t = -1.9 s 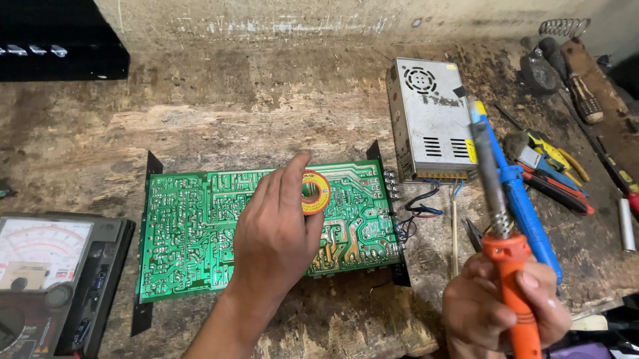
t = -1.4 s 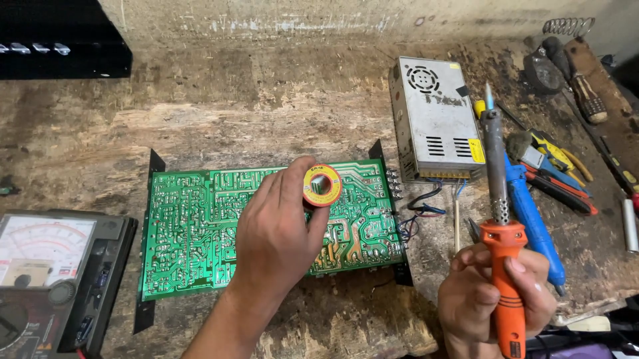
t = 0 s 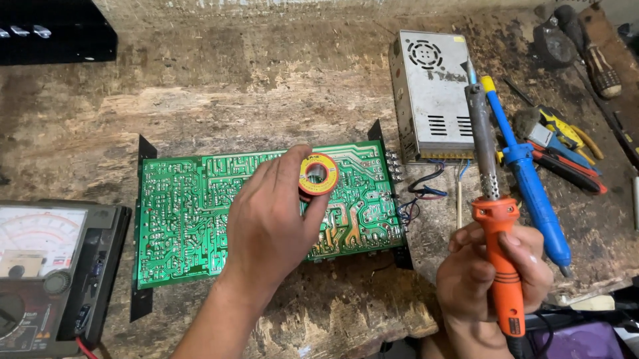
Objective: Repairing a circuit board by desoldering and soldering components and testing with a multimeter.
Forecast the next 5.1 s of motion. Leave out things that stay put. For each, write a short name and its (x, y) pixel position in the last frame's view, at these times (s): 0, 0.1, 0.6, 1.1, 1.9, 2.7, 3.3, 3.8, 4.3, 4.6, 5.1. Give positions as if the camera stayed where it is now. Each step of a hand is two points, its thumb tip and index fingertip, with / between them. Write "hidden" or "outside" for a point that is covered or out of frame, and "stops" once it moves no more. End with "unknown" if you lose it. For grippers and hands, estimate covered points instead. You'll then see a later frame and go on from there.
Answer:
orange soldering iron: (495, 211) (495, 208) (531, 189) (531, 184) (584, 224) outside outside outside outside outside outside
blue desoldering pump: (521, 165) (521, 165) (521, 165) (521, 165) (554, 162) outside outside outside (211, 161) (233, 149) (264, 164)
left hand: (324, 185)/(305, 149) (322, 187)/(304, 153) (321, 194)/(305, 163) (324, 194)/(306, 158) outside outside outside outside (170, 188)/(215, 139) (150, 208)/(226, 134) (206, 237)/(255, 149)
right hand: (487, 272)/(513, 248) (486, 267)/(511, 242) (545, 254)/(549, 214) (550, 253)/(550, 211) (556, 243)/(583, 207) outside outside outside outside outside outside

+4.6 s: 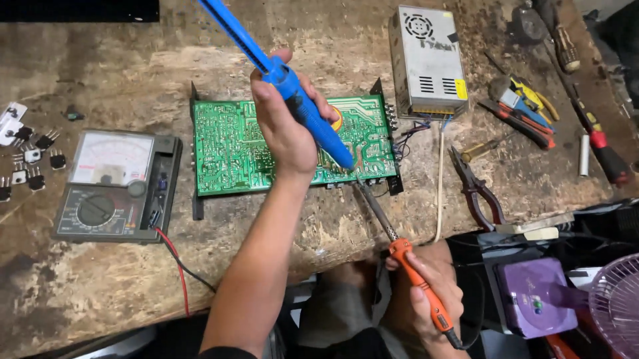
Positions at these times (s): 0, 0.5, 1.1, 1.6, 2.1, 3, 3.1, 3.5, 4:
orange soldering iron: (400, 249) (399, 252) (402, 248) (451, 262) (444, 302) (463, 170) (459, 177) (451, 179) (449, 181)
blue desoldering pump: (283, 80) (306, 92) (328, 103) (262, 127) (368, 345) (279, 80) (279, 91) (294, 87) (301, 91)
left hand: (258, 91)/(290, 59) (292, 106)/(308, 69) (326, 123)/(330, 83) (252, 149)/(287, 102) outside/(375, 332) (246, 97)/(292, 59) (249, 100)/(291, 58) (272, 100)/(302, 64) (280, 103)/(309, 67)
right hand: (415, 287)/(411, 256) (407, 290)/(404, 261) (419, 286)/(410, 253) (473, 305)/(467, 268) outside/(440, 318) (495, 178)/(484, 167) (489, 176)/(481, 169) (477, 177)/(470, 174) (476, 180)/(470, 176)

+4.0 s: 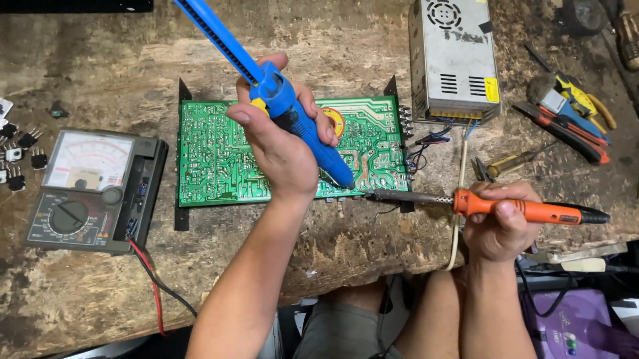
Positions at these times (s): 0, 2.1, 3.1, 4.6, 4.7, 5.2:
orange soldering iron: (465, 202) (511, 270) (412, 305) (381, 292) (377, 292) (374, 291)
blue desoldering pump: (275, 94) outside (281, 82) (289, 101) (289, 102) (296, 105)
left hand: (234, 111)/(286, 63) outside/(377, 349) (234, 80)/(305, 41) (263, 117)/(297, 68) (263, 117)/(296, 67) (275, 127)/(305, 74)
right hand: (500, 204)/(492, 198) (583, 338)/(535, 276) (427, 350)/(425, 311) (378, 339)/(381, 299) (370, 337)/(377, 300) (366, 332)/(370, 298)

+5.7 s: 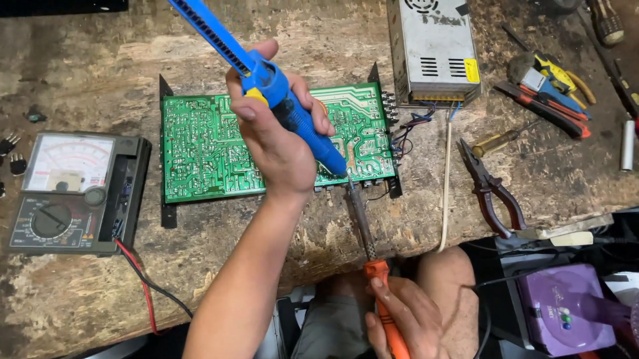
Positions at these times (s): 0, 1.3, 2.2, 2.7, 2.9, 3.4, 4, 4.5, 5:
orange soldering iron: (375, 271) (373, 268) (375, 269) (378, 273) (423, 301) (497, 309) (621, 135) (425, 164) (476, 208)
red and yellow solder spool: (312, 122) (312, 122) (312, 122) (312, 122) (312, 122) (312, 122) (333, 130) (356, 206) (293, 169)
blue desoldering pump: (268, 86) (277, 89) (276, 91) (317, 118) (222, 109) (388, 238) (512, 85) (503, 80) (503, 80)
left hand: (244, 105)/(274, 55) (255, 109)/(280, 59) (256, 109)/(283, 58) (326, 134)/(325, 89) (194, 150)/(236, 78) (406, 323)/(409, 243) (358, 142)/(348, 109) (380, 219)/(365, 199) (292, 181)/(298, 156)
right hand: (370, 310)/(375, 280) (368, 310)/(372, 277) (369, 309)/(374, 277) (375, 315)/(380, 283) (444, 335)/(423, 301) (467, 344)/(496, 331) (564, 168)/(595, 151) (407, 201)/(416, 194) (526, 212)/(502, 203)

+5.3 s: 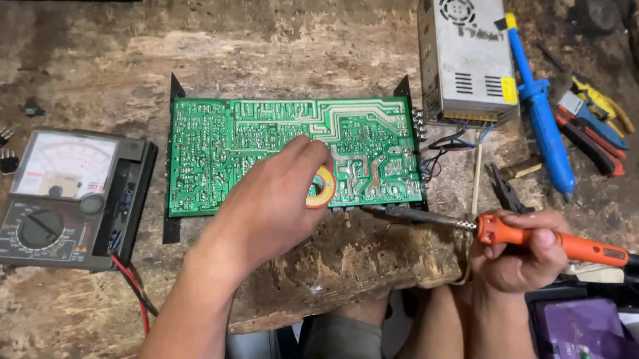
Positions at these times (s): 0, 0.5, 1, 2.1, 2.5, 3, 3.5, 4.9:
red and yellow solder spool: (318, 187) (322, 190) (325, 193) (329, 194) (331, 195) (337, 196) stops
left hand: (317, 201)/(327, 174) (320, 207)/(331, 175) (323, 207)/(333, 178) (328, 212)/(338, 171) (329, 213)/(339, 171) (336, 213)/(348, 172) (337, 214)/(349, 171) (337, 207)/(347, 171)
right hand: (542, 237)/(515, 229) (532, 228)/(510, 222) stops

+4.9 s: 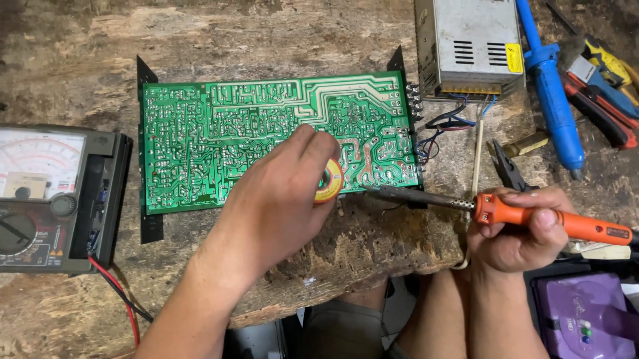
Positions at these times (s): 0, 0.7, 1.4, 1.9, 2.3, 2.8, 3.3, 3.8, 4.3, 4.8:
orange soldering iron: (486, 208) outside outside outside outside (568, 357) (543, 358) (547, 326) (516, 215) (493, 212)
red and yellow solder spool: (326, 182) (322, 138) (314, 143) stops
dark-handled long-nose pliers: (509, 174) (509, 174) (485, 235) (360, 259) (352, 257) (359, 249) (358, 229) (362, 220) (368, 226) (371, 229)
left hand: (325, 196)/(333, 157) (346, 168)/(329, 105) outside/(497, 329) outside/(419, 342) (405, 341)/(397, 336) (404, 330)/(420, 333) (390, 312)/(414, 310) (390, 293)/(408, 293) (389, 288)/(404, 297) (390, 287)/(403, 292)
right hand: (539, 213)/(516, 206) outside outside outside outside outside/(551, 357) outside outside/(549, 338) (580, 219)/(538, 211) (552, 211)/(514, 206)

